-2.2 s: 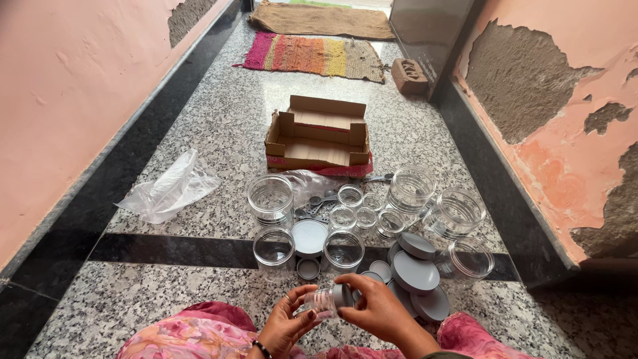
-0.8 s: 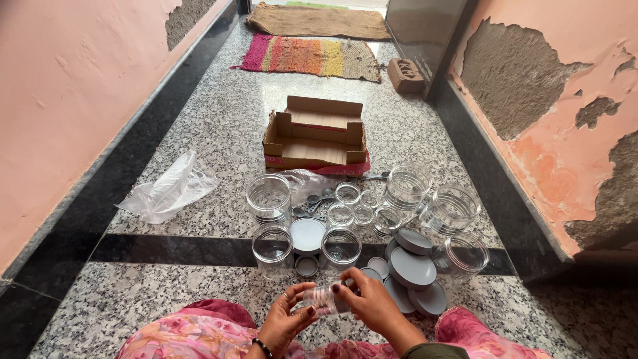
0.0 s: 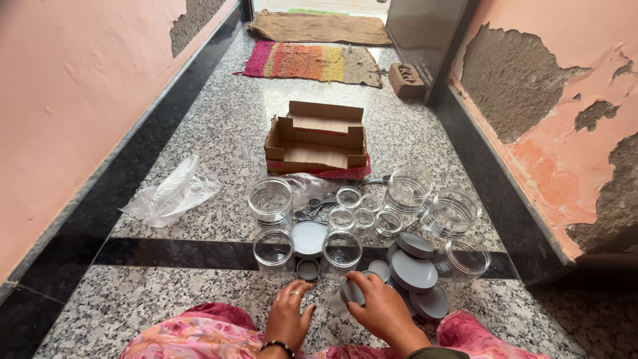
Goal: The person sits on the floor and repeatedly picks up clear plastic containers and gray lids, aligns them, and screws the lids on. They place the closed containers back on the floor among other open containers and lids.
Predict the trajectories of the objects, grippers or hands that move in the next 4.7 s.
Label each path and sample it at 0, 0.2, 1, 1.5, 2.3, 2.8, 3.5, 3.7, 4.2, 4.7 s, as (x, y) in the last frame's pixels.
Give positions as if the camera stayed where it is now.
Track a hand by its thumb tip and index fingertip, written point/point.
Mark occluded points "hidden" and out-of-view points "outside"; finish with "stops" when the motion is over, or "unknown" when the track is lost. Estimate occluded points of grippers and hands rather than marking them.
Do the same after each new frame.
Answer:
small clear plastic jar: (364, 220) (364, 220) (364, 220) (364, 220) (366, 215) (309, 293) (316, 301) stops
small gray lid: (308, 269) (308, 269) (326, 287) (375, 226) (380, 215) (331, 307) (337, 296) stops
left hand: (312, 307)/(310, 284) (309, 299)/(311, 273) (314, 291)/(316, 291) (301, 287)/(300, 283) (302, 294)/(302, 289) (301, 296)/(305, 280) (309, 303)/(314, 287) (309, 303)/(313, 288) (311, 305)/(314, 287) (312, 307)/(314, 289)
right hand: (353, 307)/(349, 276) (355, 309)/(346, 279) (325, 315)/(320, 267) (363, 233)/(376, 212) (365, 221)/(369, 215) (329, 327)/(321, 295) (335, 318)/(323, 277) (334, 318)/(323, 273) (336, 314)/(331, 271) (332, 306)/(334, 280)

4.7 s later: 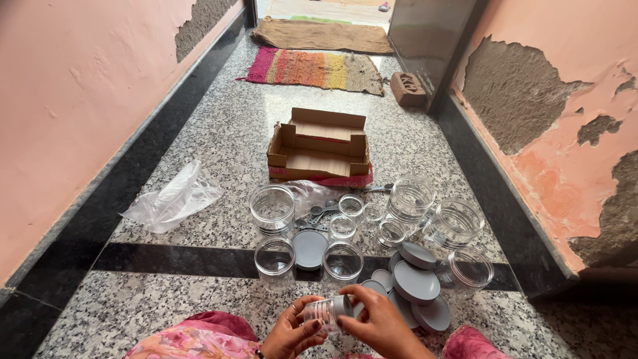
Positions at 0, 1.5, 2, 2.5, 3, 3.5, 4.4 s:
small gray lid: (342, 310) (340, 311) (341, 314) (342, 316) (342, 310) (316, 302) (316, 293)
left hand: (317, 320)/(319, 301) (319, 322)/(319, 301) (319, 324)/(320, 302) (325, 333)/(321, 303) (324, 330)/(319, 300) (322, 328)/(303, 298) (320, 316)/(303, 277)
right hand: (338, 321)/(340, 293) (337, 316)/(340, 297) (341, 311)/(349, 307) (339, 306)/(347, 309) (339, 320)/(347, 299) (356, 294)/(358, 280) (356, 321)/(361, 309)

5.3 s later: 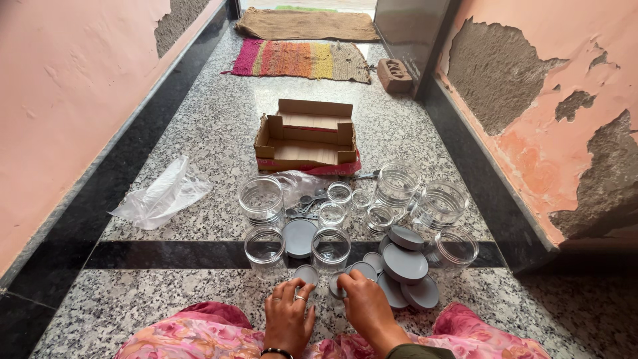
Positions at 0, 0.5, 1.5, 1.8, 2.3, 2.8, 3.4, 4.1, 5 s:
small clear plastic jar: (362, 200) (362, 200) (362, 200) (362, 200) (362, 200) (356, 200) (368, 220) (314, 291) (312, 286)
left hand: (312, 310)/(311, 283) (316, 312)/(315, 284) (319, 317)/(318, 281) (323, 321)/(327, 284) (327, 317)/(327, 286) (323, 315)/(325, 288) (328, 315)/(320, 281) (316, 308)/(302, 276) (314, 302)/(301, 273)
right hand: (347, 299)/(342, 288) (343, 293)/(342, 290) (341, 298)/(337, 286) (339, 302)/(333, 290) (368, 217)/(366, 212) (362, 213)/(359, 214) (382, 236)/(376, 228) (356, 269)/(353, 257) (380, 273)/(360, 258)

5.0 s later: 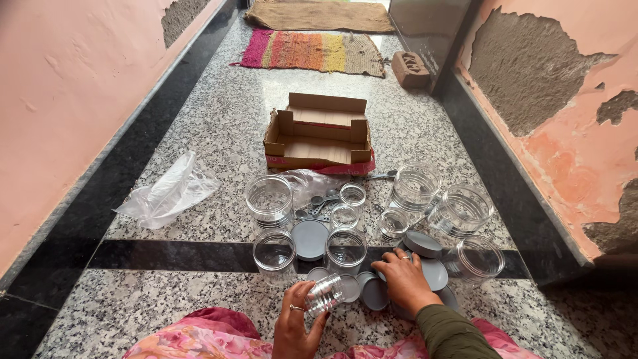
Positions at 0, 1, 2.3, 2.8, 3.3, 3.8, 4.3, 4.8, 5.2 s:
small clear plastic jar: (324, 295) (324, 297) (323, 305) (322, 306) (320, 306) (321, 309) (321, 309) (320, 306) (321, 311)
small gray lid: hidden (348, 293) (344, 305) (342, 305) (344, 305) (346, 307) (346, 307) (345, 302) (348, 310)
left hand: (326, 312)/(314, 281) (308, 299)/(308, 285) (308, 303)/(313, 292) (308, 304)/(312, 291) (310, 307)/(314, 291) (312, 308)/(316, 292) (312, 309)/(317, 292) (311, 306)/(315, 291) (314, 310)/(319, 294)
right hand: (396, 282)/(375, 264) (355, 306)/(348, 280) (347, 322)/(336, 290) (345, 322)/(335, 288) (343, 312)/(343, 287) (341, 312)/(348, 288) (345, 311)/(351, 286) (345, 323)/(348, 279) (343, 312)/(352, 296)

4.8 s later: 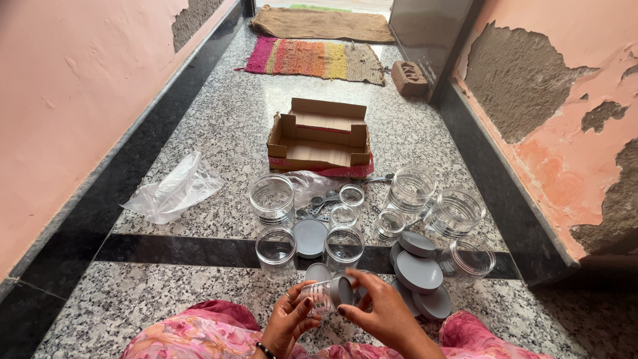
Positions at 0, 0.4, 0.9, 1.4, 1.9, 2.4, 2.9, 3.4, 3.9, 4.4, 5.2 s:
left hand: (310, 297)/(313, 285) (313, 301)/(317, 287) (310, 296)/(316, 287) (306, 293)/(312, 285) (309, 294)/(315, 285) (310, 296)/(314, 286) (312, 298)/(315, 283) (312, 298)/(315, 283) (311, 299)/(314, 281) (321, 302)/(316, 278) (314, 283)/(319, 274)
right hand: (342, 310)/(345, 270) (340, 300)/(348, 287) (343, 317)/(336, 283) (344, 316)/(333, 276) (343, 315)/(333, 275) (342, 311)/(340, 277) (343, 304)/(341, 271) (341, 298)/(344, 274) (339, 295)/(343, 276) (345, 288)/(345, 273) (349, 284)/(349, 272)

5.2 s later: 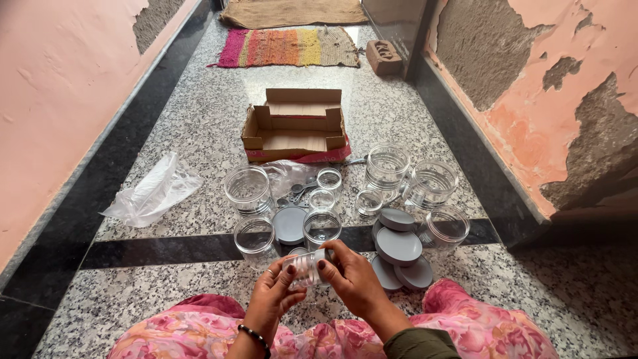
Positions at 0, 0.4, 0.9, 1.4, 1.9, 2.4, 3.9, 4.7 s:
small clear plastic jar: (302, 268) (303, 266) (306, 264) (314, 263) (315, 267) (356, 221) (352, 239) (352, 239)
small gray lid: (322, 264) (323, 260) (328, 259) (337, 263) (337, 267) (375, 218) (353, 229) (353, 229)
small dark gray lid: hidden hidden hidden hidden hidden hidden (351, 256) (367, 194)
left hand: (291, 266)/(298, 258) (289, 264)/(294, 257) (297, 263)/(298, 254) (315, 278)/(307, 246) (316, 281)/(307, 249) (330, 297)/(318, 256) (315, 311)/(323, 269) (316, 311)/(320, 270)
right hand: (321, 263)/(324, 251) (324, 260)/(323, 249) (325, 256)/(324, 250) (337, 247)/(330, 261) (336, 246)/(330, 262) (366, 225)/(378, 202) (348, 284)/(346, 253) (367, 205)/(370, 177)

